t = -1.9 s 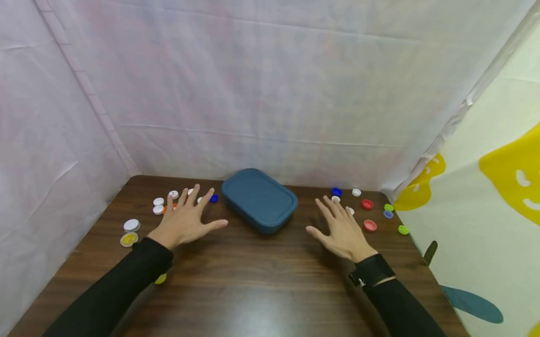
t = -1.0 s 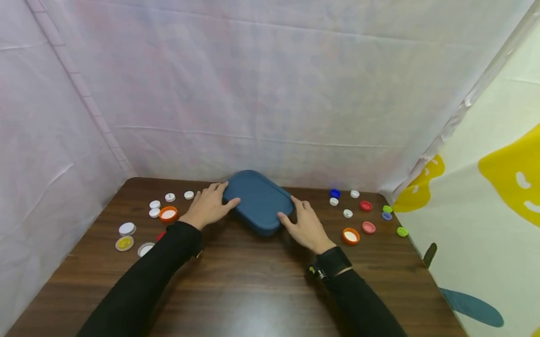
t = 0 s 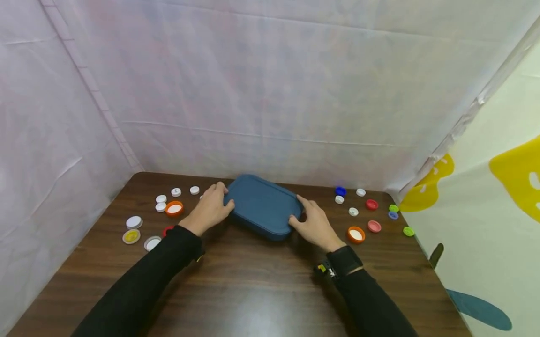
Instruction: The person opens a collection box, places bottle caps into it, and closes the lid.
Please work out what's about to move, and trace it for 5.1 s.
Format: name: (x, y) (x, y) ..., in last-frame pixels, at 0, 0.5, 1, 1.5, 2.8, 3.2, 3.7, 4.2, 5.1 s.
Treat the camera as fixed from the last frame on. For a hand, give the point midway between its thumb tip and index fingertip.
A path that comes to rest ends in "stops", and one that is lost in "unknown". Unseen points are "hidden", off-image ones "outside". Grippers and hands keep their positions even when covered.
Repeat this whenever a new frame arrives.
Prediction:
blue plastic box: (263, 220) (261, 229) (262, 237) (260, 246) (259, 250) (258, 251) (256, 251) (258, 243) (261, 241)
blue box lid: (263, 204) (262, 215) (262, 225) (260, 235) (259, 238) (258, 237) (258, 224) (259, 213) (294, 191)
left hand: (229, 196) (226, 204) (226, 216) (224, 230) (231, 240) (231, 239) (227, 236) (223, 234) (227, 226)
right hand: (292, 205) (293, 210) (294, 217) (292, 226) (272, 267) (271, 264) (277, 237) (289, 216) (316, 187)

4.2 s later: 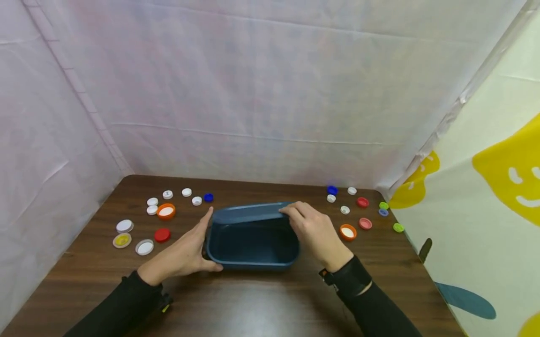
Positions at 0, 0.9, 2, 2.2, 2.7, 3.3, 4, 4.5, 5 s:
blue box lid: (252, 213) (287, 191) (285, 203) stops
left hand: (217, 235) (221, 227) (214, 228) (214, 229) (215, 229) (216, 228) (149, 223) (131, 235) (130, 236)
right hand: (282, 215) (308, 186) (309, 189) (310, 189) (302, 207) (291, 231) stops

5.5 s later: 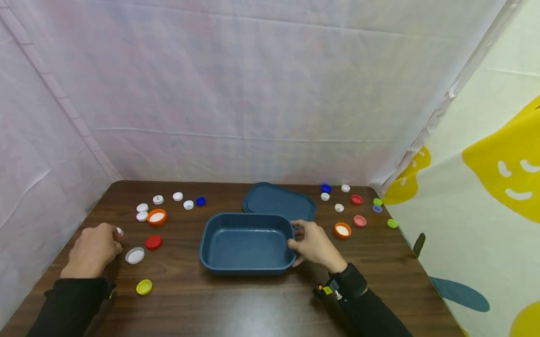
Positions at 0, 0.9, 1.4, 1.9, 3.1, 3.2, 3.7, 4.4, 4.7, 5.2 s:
left hand: (118, 246) (117, 245) (121, 237) (175, 223) (231, 246) (231, 244) (201, 225) (134, 221) (125, 228) (122, 232)

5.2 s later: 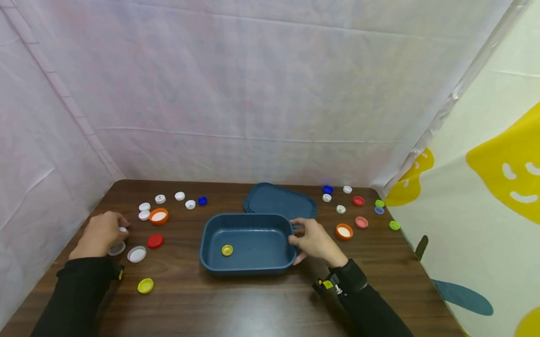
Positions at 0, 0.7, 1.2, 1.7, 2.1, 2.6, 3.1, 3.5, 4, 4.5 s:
wide white bottle cap: (122, 230) (126, 226) (143, 217) (188, 220) (225, 235) (249, 250) stops
left hand: (124, 230) (127, 225) (147, 218) (195, 222) (231, 239) (254, 252) (253, 249) (238, 230) (215, 214) (186, 208)

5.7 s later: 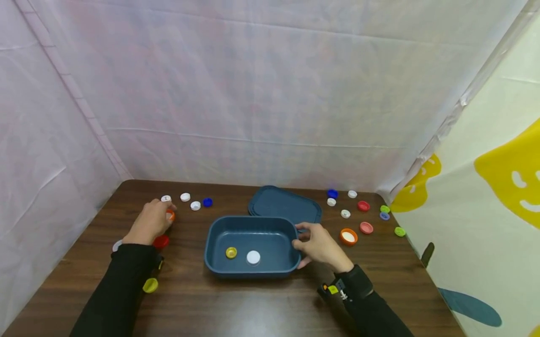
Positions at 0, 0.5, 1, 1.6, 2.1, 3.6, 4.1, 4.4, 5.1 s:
orange cap with white liner: (169, 215) (170, 215) (190, 211) (231, 229) (244, 244) stops
yellow bottle cap: (150, 285) (150, 285) (150, 285) (150, 285) (150, 285) hidden (150, 283) (151, 281) (166, 262)
left hand: (171, 215) (174, 215) (197, 211) (235, 233) (248, 248) (169, 268) (163, 279) (161, 279) (174, 262)

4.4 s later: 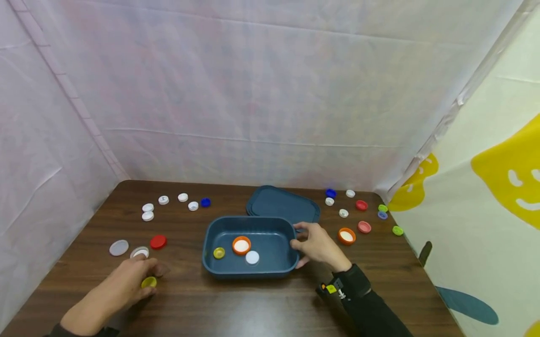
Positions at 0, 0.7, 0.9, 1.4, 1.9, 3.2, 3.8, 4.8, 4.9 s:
yellow bottle cap: (148, 283) (164, 263) (174, 252) (209, 236) (226, 231) (229, 239) stops
left hand: (159, 280) (172, 263) (182, 252) (216, 238) (230, 236) (223, 214) (206, 203) (196, 212) (195, 212)

